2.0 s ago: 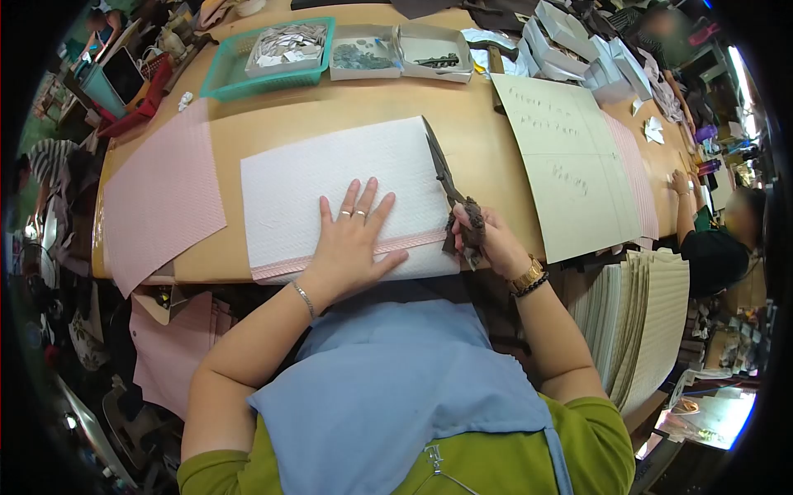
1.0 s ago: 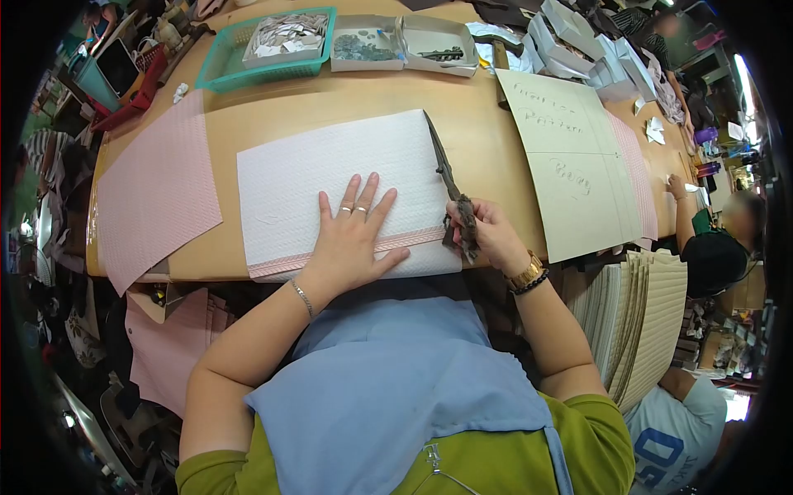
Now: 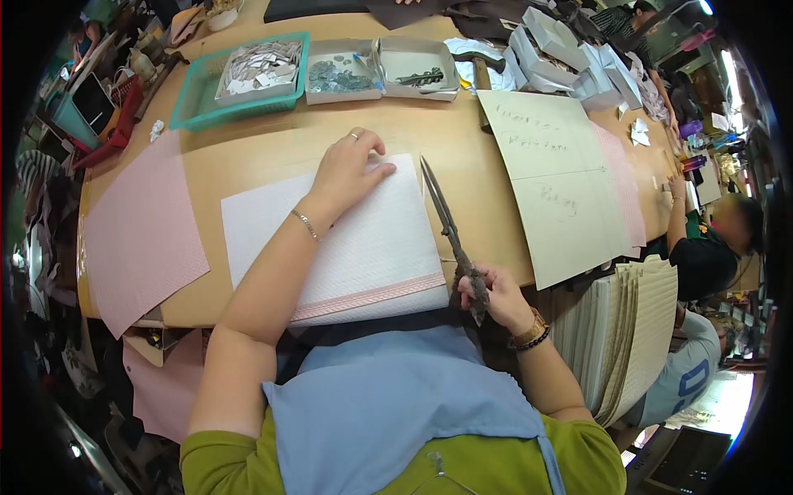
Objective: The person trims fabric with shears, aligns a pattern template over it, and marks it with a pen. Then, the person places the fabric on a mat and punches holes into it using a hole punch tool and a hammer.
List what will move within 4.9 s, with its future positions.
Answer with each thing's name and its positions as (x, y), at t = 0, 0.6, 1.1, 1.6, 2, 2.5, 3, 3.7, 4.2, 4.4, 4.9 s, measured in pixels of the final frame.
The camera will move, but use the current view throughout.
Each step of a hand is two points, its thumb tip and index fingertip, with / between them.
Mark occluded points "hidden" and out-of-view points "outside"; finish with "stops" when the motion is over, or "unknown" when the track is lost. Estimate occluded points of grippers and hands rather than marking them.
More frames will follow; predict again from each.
large dark metal shears: (456, 245) (277, 138) (154, 139) (158, 116) stops
pink herringbone fabric sheet with white backing: (341, 241) (322, 253) (321, 255) (349, 237) (342, 255) (108, 407) (402, 246) (344, 231) (364, 223) (365, 319) (365, 319)
pale green cardboard pattern template: (554, 179) (554, 179) (554, 179) (554, 179) (554, 179) (554, 179) (554, 179) (554, 179) (555, 176) (555, 172) (575, 164)
right hand: (458, 283)/(460, 290) (258, 178)/(268, 190) (131, 148)/(136, 160) (225, 272)/(199, 241) (360, 296)/(393, 212) unknown

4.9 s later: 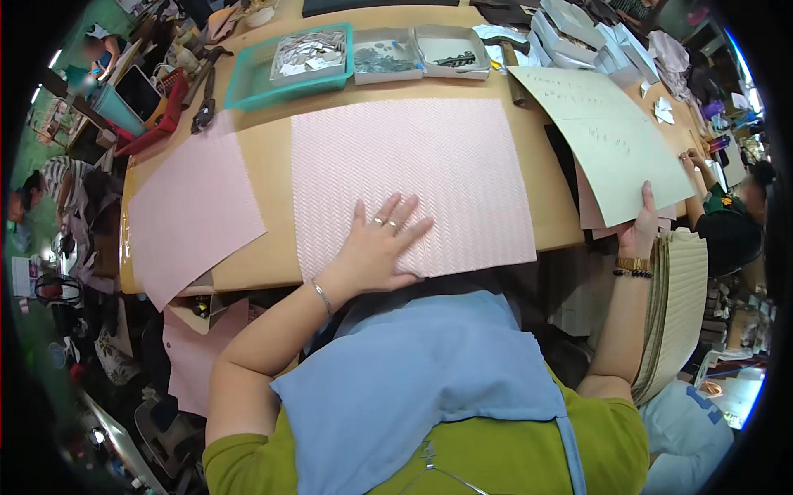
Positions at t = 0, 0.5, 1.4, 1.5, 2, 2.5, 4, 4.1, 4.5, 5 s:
pale green cardboard pattern template: (601, 134) (493, 145) (406, 185) stops
blue and clear ballpoint pen: hidden hidden (402, 49) (402, 49) (402, 49) (402, 49) hidden hidden hidden (446, 62)
left hand: (415, 281)/(428, 221) (305, 175)/(308, 147) (320, 157)/(290, 130) stops
right hand: (646, 182)/(637, 172) (607, 191)/(597, 172) (498, 177)/(510, 148) (503, 169)/(513, 145) (484, 140)/(496, 111) (484, 139)/(497, 111) (482, 136)/(495, 110) (481, 136)/(495, 110) (482, 137)/(496, 111) (439, 63)/(448, 53)

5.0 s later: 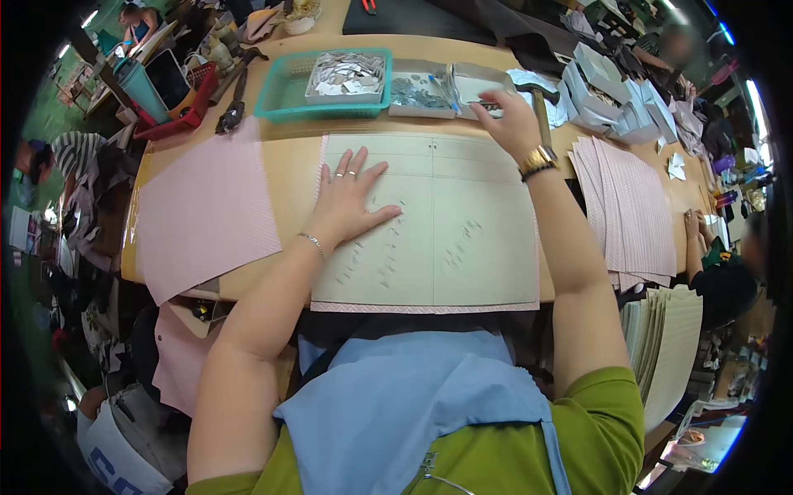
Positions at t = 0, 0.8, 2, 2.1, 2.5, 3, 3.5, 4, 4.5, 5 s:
blue and clear ballpoint pen: (478, 104) (400, 87) (363, 111) (363, 111) (439, 120) (461, 128) (459, 129) (469, 128) (469, 124) (428, 246)
right hand: (476, 108)/(485, 98) (402, 86)/(397, 78) (329, 122)/(336, 121) (329, 122)/(336, 119) (422, 119)/(414, 111) (443, 133)/(446, 134) (440, 134)/(442, 137) (449, 132)/(452, 135) (445, 132)/(449, 134) (383, 259)/(379, 255)

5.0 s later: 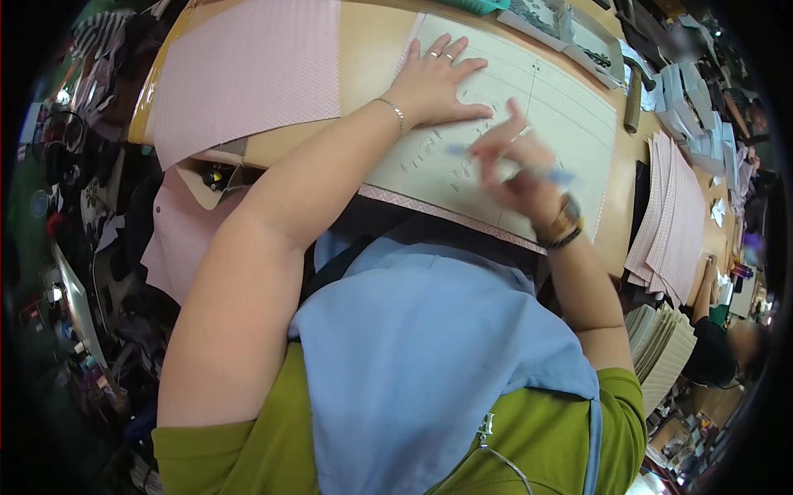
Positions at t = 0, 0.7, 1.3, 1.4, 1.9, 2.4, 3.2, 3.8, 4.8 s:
pale green cardboard pattern template: (502, 136) (502, 136) (502, 136) (502, 136) (502, 136) (502, 136) (502, 136) (502, 136) (479, 139)
blue and clear ballpoint pen: (508, 163) (434, 220) (604, 289) (597, 287) (586, 254) (588, 257) (585, 292) (599, 288) (584, 228)
right hand: (475, 158)/(477, 150) (423, 214)/(406, 206) (591, 276)/(590, 276) (586, 276)/(586, 274) (572, 248)/(584, 239) (581, 248)/(589, 236) (571, 275)/(577, 272) (587, 273)/(589, 272) (565, 220)/(583, 207)

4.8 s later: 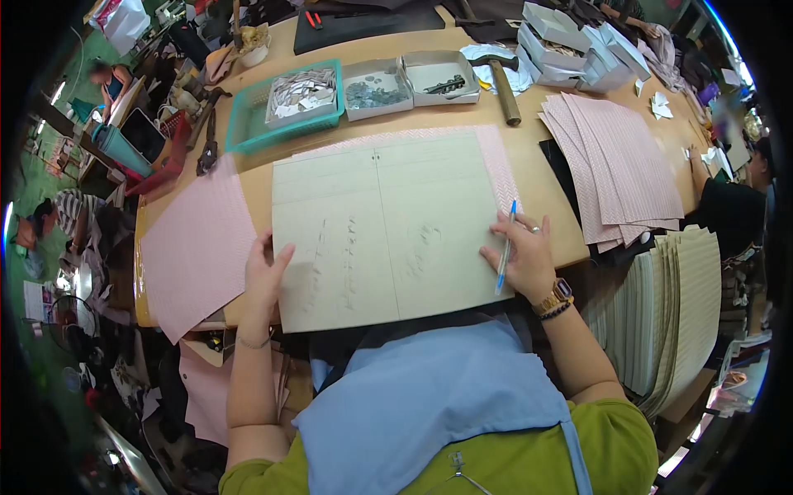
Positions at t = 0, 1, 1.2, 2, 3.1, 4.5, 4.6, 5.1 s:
pale green cardboard pattern template: (387, 229) (131, 191) (164, 195) (136, 201) (123, 257) (425, 230) (429, 230) (407, 216)
blue and clear ballpoint pen: (507, 246) (516, 237) (517, 235) (523, 226) (510, 164) (550, 203) (543, 202) (514, 171)
left hand: (288, 243)/(278, 229) (169, 285)/(173, 271) (172, 279)/(181, 272) (166, 286)/(178, 266) (177, 281)/(182, 266) (331, 240)/(321, 222) (335, 241)/(322, 223) (319, 241)/(293, 215)
right hand: (485, 252)/(496, 229) (490, 245)/(512, 215) (491, 245)/(513, 213) (497, 235)/(511, 203) (496, 155)/(488, 147) (512, 192)/(518, 178) (509, 196)/(523, 178) (484, 175)/(501, 145)

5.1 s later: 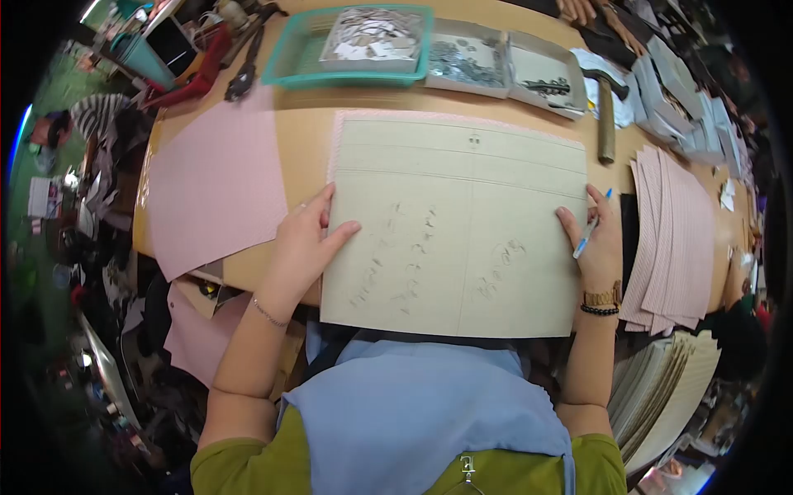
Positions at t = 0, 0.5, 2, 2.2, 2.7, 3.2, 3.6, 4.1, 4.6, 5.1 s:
blue and clear ballpoint pen: (592, 224) (590, 218) (602, 191) (553, 144) (507, 115) (501, 111) (503, 113) (508, 115) (510, 115) (522, 123)
left hand: (352, 229)/(328, 186) (351, 220)/(327, 179) (351, 213)/(364, 153) (351, 217)/(380, 160) (367, 251)/(380, 167) (366, 250)/(377, 168) (366, 251)/(378, 168) (365, 249)/(377, 168) (365, 251)/(377, 167) (371, 247)/(381, 168)
right hand: (560, 214)/(590, 187) (558, 208)/(587, 183) (579, 169)/(582, 159) (532, 127)/(523, 121) (476, 126)/(483, 129) (477, 126)/(480, 126) (476, 127)/(481, 128) (480, 129)/(486, 129) (482, 127)/(487, 127) (492, 128)/(494, 127)

